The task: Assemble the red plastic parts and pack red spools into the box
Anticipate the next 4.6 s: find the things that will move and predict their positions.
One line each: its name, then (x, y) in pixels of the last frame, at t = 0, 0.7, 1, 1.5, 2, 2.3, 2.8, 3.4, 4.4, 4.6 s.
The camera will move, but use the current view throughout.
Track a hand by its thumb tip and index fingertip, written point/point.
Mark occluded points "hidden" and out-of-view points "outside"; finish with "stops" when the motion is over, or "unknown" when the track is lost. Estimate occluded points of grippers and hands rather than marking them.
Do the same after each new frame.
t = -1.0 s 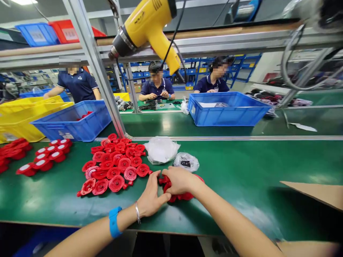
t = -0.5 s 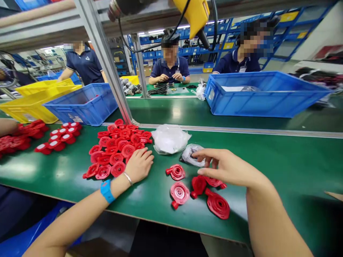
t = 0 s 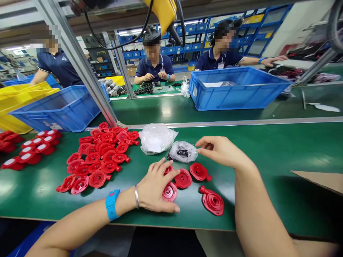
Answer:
small black piece: hidden hidden hidden (166, 156) (165, 159) (164, 159) hidden hidden (168, 163) (169, 163)
left hand: (178, 211)/(179, 172) (156, 145)/(157, 145) (156, 145)/(157, 145) (166, 155)/(163, 157) (165, 159)/(164, 160) (165, 160)/(164, 161) (165, 161)/(164, 162) (166, 160)/(165, 163) (169, 163)/(167, 166) (169, 163)/(166, 166)
right hand: (197, 151)/(196, 150) (180, 152)/(179, 155) (184, 147)/(184, 151) (169, 158)/(168, 162) (172, 157)/(167, 160) (170, 158)/(165, 159) (171, 160)/(164, 156) (171, 159)/(163, 157) (168, 164)/(169, 162) (168, 164)/(170, 162)

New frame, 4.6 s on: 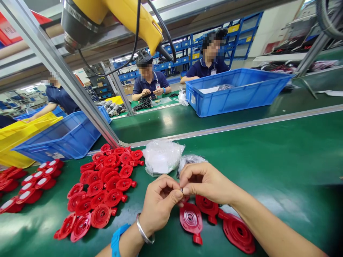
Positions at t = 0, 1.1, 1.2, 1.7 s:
left hand: (182, 191)/(180, 195) (181, 189)/(179, 195) (181, 188)/(178, 194) (184, 200)/(185, 186)
right hand: (182, 194)/(184, 190) (183, 190)/(184, 191) (183, 190)/(182, 190) (189, 169)/(186, 172)

